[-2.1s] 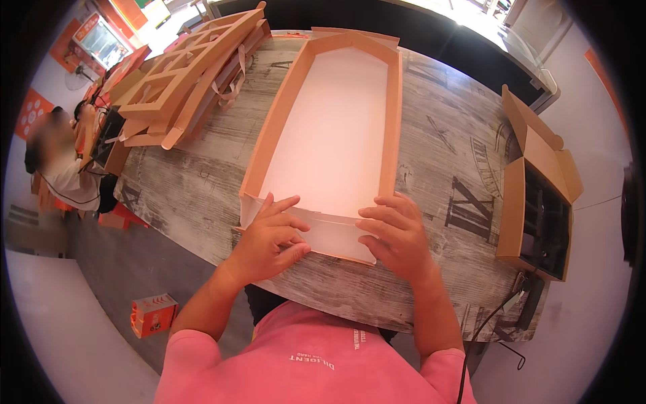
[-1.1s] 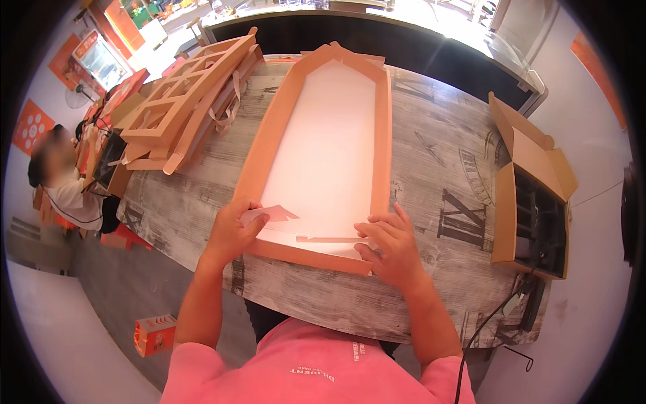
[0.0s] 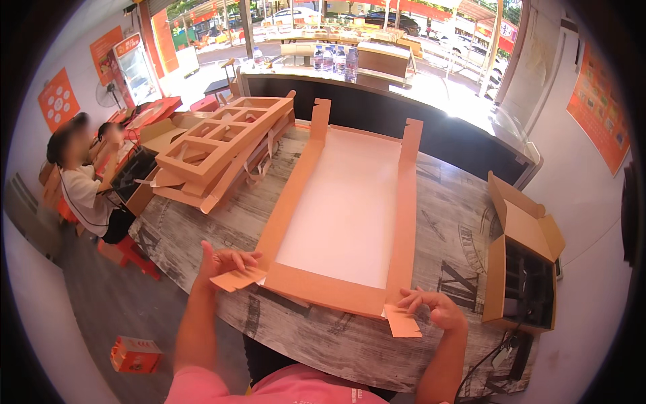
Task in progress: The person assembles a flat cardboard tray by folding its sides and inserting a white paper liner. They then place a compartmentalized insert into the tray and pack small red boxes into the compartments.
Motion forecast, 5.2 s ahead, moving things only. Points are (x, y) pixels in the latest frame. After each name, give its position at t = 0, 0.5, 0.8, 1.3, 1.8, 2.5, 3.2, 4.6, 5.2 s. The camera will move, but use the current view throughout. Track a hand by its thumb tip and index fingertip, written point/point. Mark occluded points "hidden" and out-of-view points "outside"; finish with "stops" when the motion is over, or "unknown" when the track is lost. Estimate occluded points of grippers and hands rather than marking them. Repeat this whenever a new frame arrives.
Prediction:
brown cardboard tray with white interior: (343, 208) (343, 211) (342, 212) (354, 203) (358, 202) (368, 206) (362, 221) (358, 210) (358, 203)
left hand: (210, 240)/(241, 270) (261, 280)/(272, 264) (266, 277)/(274, 264) (247, 246)/(245, 233) (248, 243)/(252, 230) (262, 217)/(265, 202) (270, 222)/(271, 203) (303, 209)/(298, 189) (304, 208)/(300, 190)
right hand: (428, 314)/(412, 314) (388, 306)/(386, 290) (390, 302)/(390, 293) (426, 293)/(436, 286) (428, 299)/(438, 284) (426, 281)/(432, 269) (433, 293)/(438, 282) (416, 267)/(428, 247) (420, 270)/(429, 249)

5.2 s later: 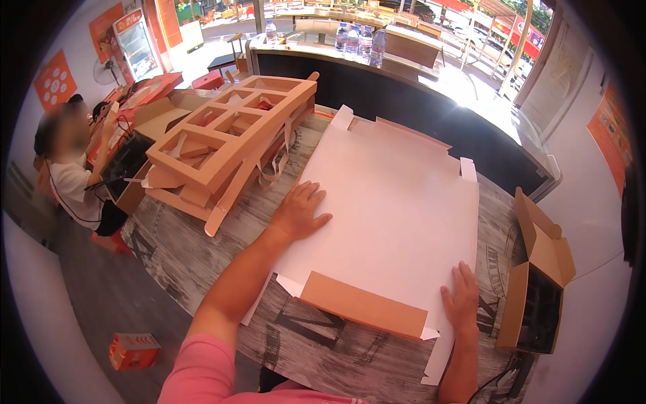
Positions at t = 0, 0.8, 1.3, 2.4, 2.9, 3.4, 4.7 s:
brown cardboard tray with white interior: (389, 214) (386, 212) (392, 213) (391, 213) (407, 228) (404, 230) (400, 234)
left hand: (326, 214)/(322, 192) (321, 212)/(318, 198) (319, 213)/(316, 200) (313, 204)/(312, 202) (292, 283)/(295, 260) (327, 321)/(335, 287) (302, 313)/(299, 288)
right hand: (444, 289)/(456, 269) (440, 287)/(452, 269) (438, 286)/(451, 269) (442, 285)/(450, 272) (447, 332)/(454, 312) (388, 374)/(397, 352) (418, 361)/(432, 334)

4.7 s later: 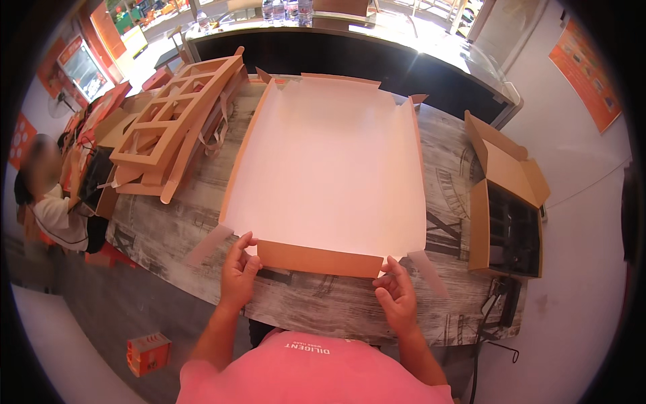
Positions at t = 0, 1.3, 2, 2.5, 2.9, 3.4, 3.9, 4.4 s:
left hand: (256, 256)/(250, 235) (268, 271)/(226, 233) (272, 274)/(237, 236) (271, 288)/(256, 267) (259, 277)/(248, 274) (264, 264)/(261, 250) (272, 246)/(266, 226) (266, 241)/(263, 220)
right hand: (377, 289)/(387, 260) (368, 294)/(412, 258) (369, 291)/(412, 251) (374, 290)/(406, 264) (377, 295)/(392, 278) (393, 288)/(402, 290) (386, 262)/(393, 248) (392, 257)/(394, 242)

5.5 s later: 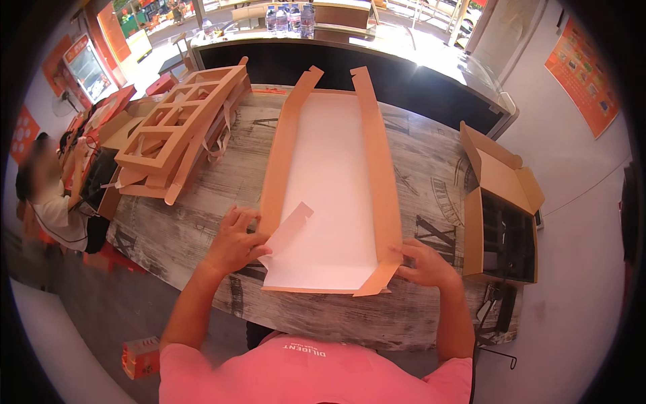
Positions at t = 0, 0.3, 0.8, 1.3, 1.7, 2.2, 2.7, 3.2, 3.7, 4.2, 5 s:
left hand: (269, 249)/(267, 235) (269, 252)/(278, 240) (279, 242)/(283, 235) (287, 246)/(296, 241) (289, 248)/(300, 241) (293, 248)/(303, 241) (293, 246)/(299, 242) (285, 250)/(295, 240) (286, 268)/(298, 247) (285, 261)/(299, 250) (277, 253)/(298, 249)
right hand: (401, 271)/(390, 249) (389, 255)/(390, 249) (367, 250)/(372, 253) (364, 248)/(372, 253) (363, 247)/(371, 253) (364, 249)/(370, 254) (363, 248)/(370, 253) (365, 247)/(366, 246) (369, 246)/(369, 247) (375, 250)/(371, 251) (386, 274)/(373, 253)

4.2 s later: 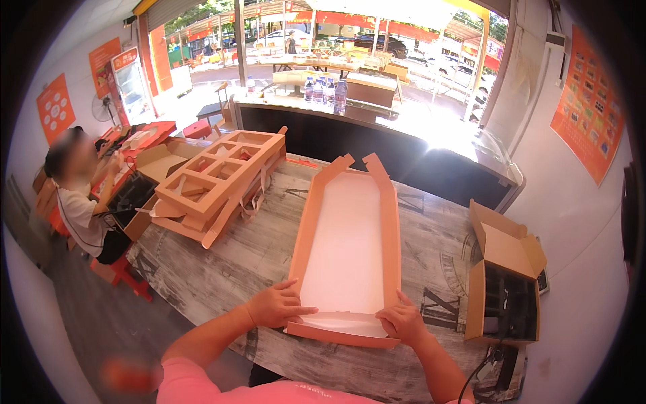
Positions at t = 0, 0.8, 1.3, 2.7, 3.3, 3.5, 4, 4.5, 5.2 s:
left hand: (302, 318)/(317, 310) (295, 310)/(315, 309) (288, 310)/(299, 307) (295, 304)/(288, 301) (302, 314)/(299, 300) (301, 314)/(299, 302) (315, 320)/(308, 308) (336, 325)/(329, 312) (328, 325)/(309, 312)
right hand: (384, 316)/(381, 317) (392, 338)/(382, 318) (389, 327)/(389, 317) (389, 323)/(387, 312) (385, 326)/(386, 313) (386, 326)/(386, 314) (372, 325)/(375, 313) (355, 324)/(356, 315) (362, 328)/(370, 320)

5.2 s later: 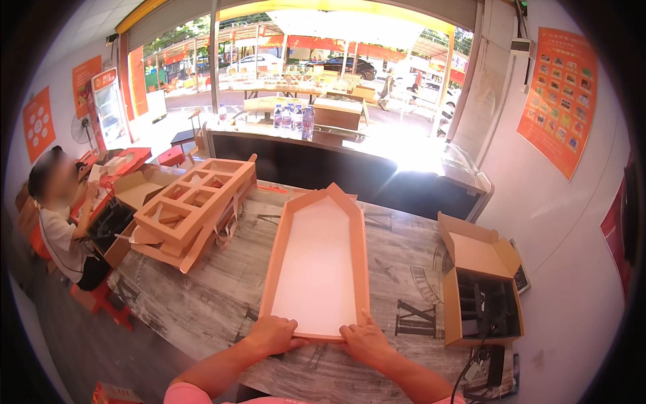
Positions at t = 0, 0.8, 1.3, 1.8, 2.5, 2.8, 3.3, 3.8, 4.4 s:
brown cardboard tray with white interior: (318, 265) (317, 274) (331, 289) (340, 287) (320, 282) (314, 281) (306, 280) stops
left hand: (307, 342)/(288, 331) (281, 347)/(263, 331) (269, 331)/(272, 307) (296, 326)/(292, 310) (322, 344)/(324, 325) (320, 356)/(315, 336) (277, 330)/(272, 318) (289, 338)/(286, 338) (291, 333)/(285, 334)
right hand: (341, 343)/(348, 334) (346, 359)/(337, 339) (359, 327)/(361, 318) (338, 337)/(340, 320) (319, 375)/(307, 356) (417, 311)/(416, 299) (365, 342)/(362, 331) (347, 332)/(344, 328) (334, 333)/(331, 331)

